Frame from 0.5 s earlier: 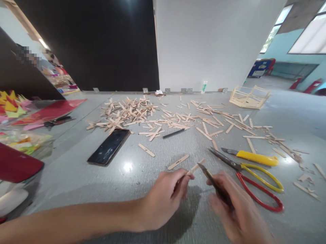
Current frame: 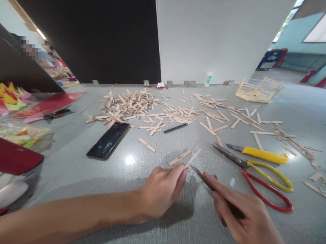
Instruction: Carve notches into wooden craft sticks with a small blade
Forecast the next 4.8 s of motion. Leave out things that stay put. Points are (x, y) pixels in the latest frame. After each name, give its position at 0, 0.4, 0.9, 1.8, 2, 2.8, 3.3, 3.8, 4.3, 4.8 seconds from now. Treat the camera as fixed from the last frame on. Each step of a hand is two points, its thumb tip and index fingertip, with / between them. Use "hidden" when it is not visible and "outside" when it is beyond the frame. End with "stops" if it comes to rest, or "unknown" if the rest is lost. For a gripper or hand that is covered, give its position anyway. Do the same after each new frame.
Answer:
wooden craft stick: (191, 161) (192, 163) (193, 166) (191, 162) (191, 163) (203, 181) (204, 187) (205, 196) (200, 191) (197, 175)
small dark carving blade: (216, 191) (216, 191) (215, 192) (214, 192) (211, 192) (217, 193) (220, 201) (213, 198) (214, 193) (232, 184)
left hand: (184, 173)/(187, 177) (186, 175)/(186, 181) (183, 180)/(188, 178) (191, 172)/(191, 194) (191, 171)/(191, 192) (203, 195)/(202, 207) (207, 211)/(212, 213) (216, 215)/(211, 209) (211, 204)/(205, 202) (201, 182)/(201, 192)
right hand: (214, 195)/(202, 173) (215, 194)/(204, 173) (215, 200)/(203, 175) (213, 196)/(200, 173) (213, 199)/(200, 175) (211, 192)/(203, 182) (214, 199)/(208, 193) (208, 200)/(203, 197) (206, 197)/(204, 206) (216, 186)/(220, 198)

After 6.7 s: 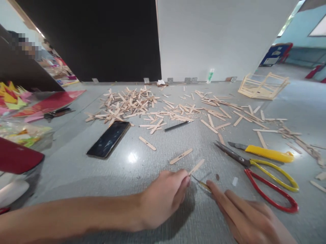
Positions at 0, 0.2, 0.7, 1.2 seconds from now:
right hand: (237, 209)/(209, 188) (237, 213)/(209, 187) (231, 204)/(206, 181) (230, 205)/(207, 178)

